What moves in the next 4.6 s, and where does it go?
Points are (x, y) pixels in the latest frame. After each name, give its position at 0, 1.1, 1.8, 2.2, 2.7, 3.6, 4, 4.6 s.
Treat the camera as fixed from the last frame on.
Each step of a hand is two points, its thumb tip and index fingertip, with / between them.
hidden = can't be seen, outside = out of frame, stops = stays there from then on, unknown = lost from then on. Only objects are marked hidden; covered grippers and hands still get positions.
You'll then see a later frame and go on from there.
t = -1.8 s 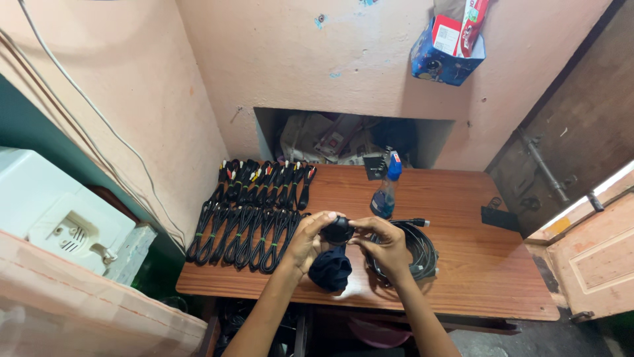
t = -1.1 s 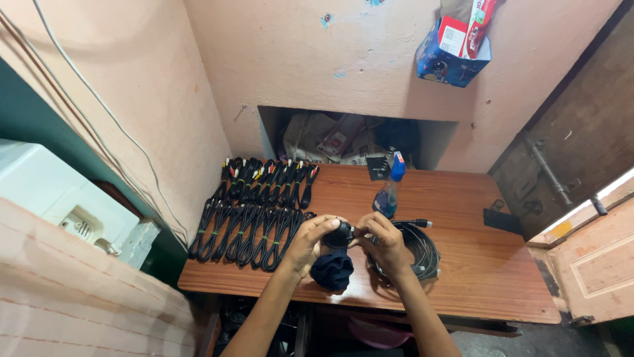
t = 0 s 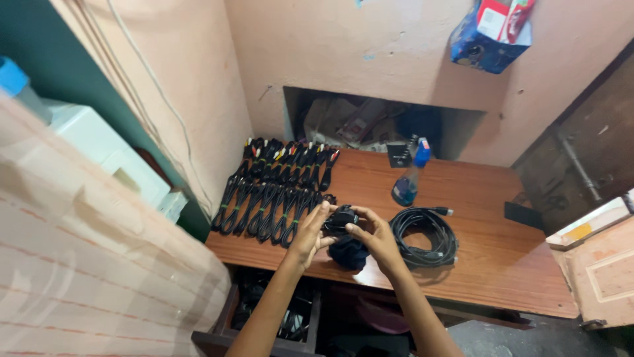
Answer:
black power adapter with wrapped cord: (340, 221) (255, 304) (239, 311) (240, 310) hidden hidden hidden hidden
navy blue cloth: (349, 253) (349, 253) (349, 253) (349, 253) (349, 253) (349, 253) (349, 253) (366, 243)
left hand: (323, 203)/(337, 209) (228, 300)/(231, 294) (219, 299)/(230, 294) (223, 296)/(234, 294) (257, 279)/(260, 276) (367, 271)/(359, 240) (369, 260)/(360, 235) (365, 272)/(357, 249)
right hand: (347, 226)/(347, 209) (267, 314)/(268, 300) (245, 323)/(242, 313) (243, 329)/(238, 317) (298, 286)/(294, 275) (368, 265)/(375, 250) (373, 265)/(377, 246) (371, 289)/(385, 263)

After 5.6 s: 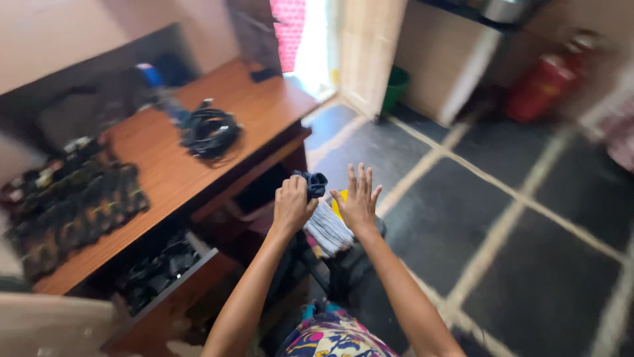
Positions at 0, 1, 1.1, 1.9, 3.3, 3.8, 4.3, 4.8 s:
navy blue cloth: (312, 184) outside outside outside outside outside outside outside
left hand: (316, 200)/(304, 186) outside outside outside outside outside outside outside
right hand: (331, 191)/(352, 165) outside outside outside outside outside outside outside

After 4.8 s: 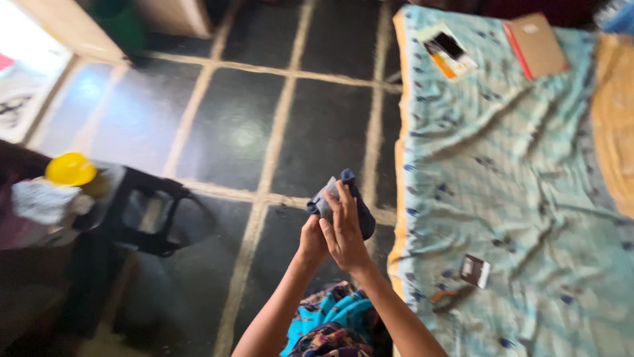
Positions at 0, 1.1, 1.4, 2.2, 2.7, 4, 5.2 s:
navy blue cloth: (357, 210) (56, 264) outside outside outside outside outside
small clear plastic packet of metal parts: (328, 197) (3, 253) outside outside outside outside hidden
left hand: (320, 212)/(340, 199) (22, 290)/(40, 250) outside outside outside outside outside
right hand: (323, 219)/(327, 191) (79, 224)/(71, 195) (28, 197)/(26, 191) outside outside outside outside

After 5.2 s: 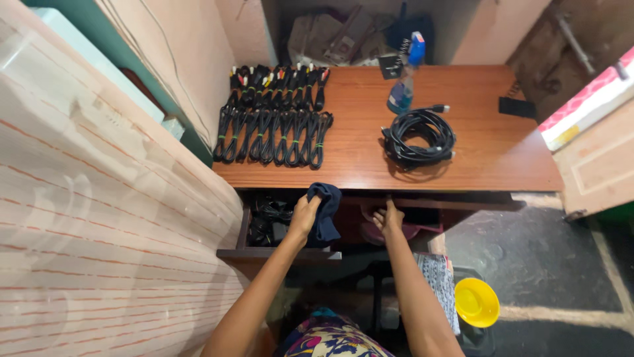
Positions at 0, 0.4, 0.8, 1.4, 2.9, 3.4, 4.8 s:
navy blue cloth: (324, 209) (369, 216) (433, 307) outside outside outside outside
left hand: (320, 191)/(327, 196) (365, 219)/(363, 203) (429, 292)/(453, 260) outside outside outside outside
right hand: (388, 192)/(386, 202) (409, 230)/(443, 219) (470, 325)/(528, 323) outside outside outside outside

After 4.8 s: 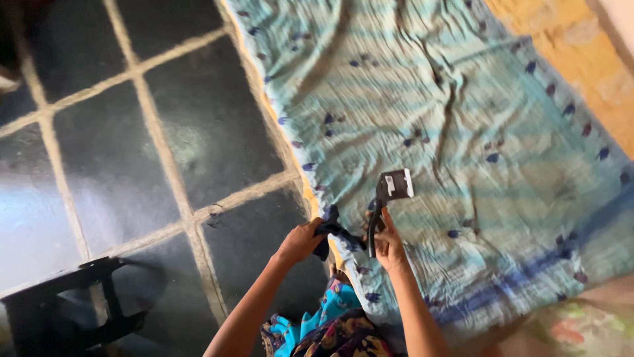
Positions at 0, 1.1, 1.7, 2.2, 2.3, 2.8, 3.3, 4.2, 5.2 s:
navy blue cloth: (332, 232) outside outside outside outside outside outside outside outside
pliers with orange and black handles: (376, 215) outside outside outside outside outside outside outside outside
left hand: (325, 234)/(322, 227) outside outside outside outside outside outside outside outside
right hand: (378, 237)/(382, 205) outside outside outside outside outside outside outside outside

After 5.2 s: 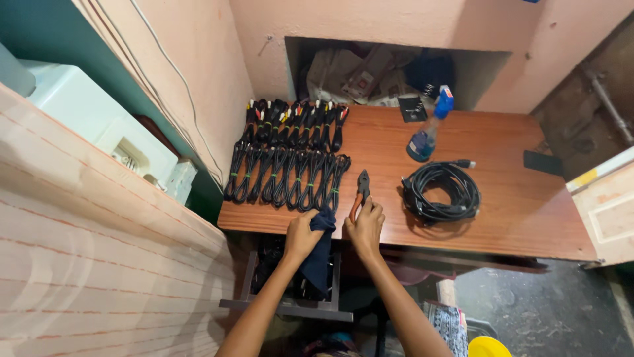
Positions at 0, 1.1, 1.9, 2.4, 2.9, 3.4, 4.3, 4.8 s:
navy blue cloth: (319, 248) (346, 247) outside outside outside outside outside outside
left hand: (325, 224)/(321, 215) (334, 251)/(342, 232) outside outside outside outside outside outside
right hand: (348, 219)/(370, 196) (363, 246)/(391, 225) outside outside unknown

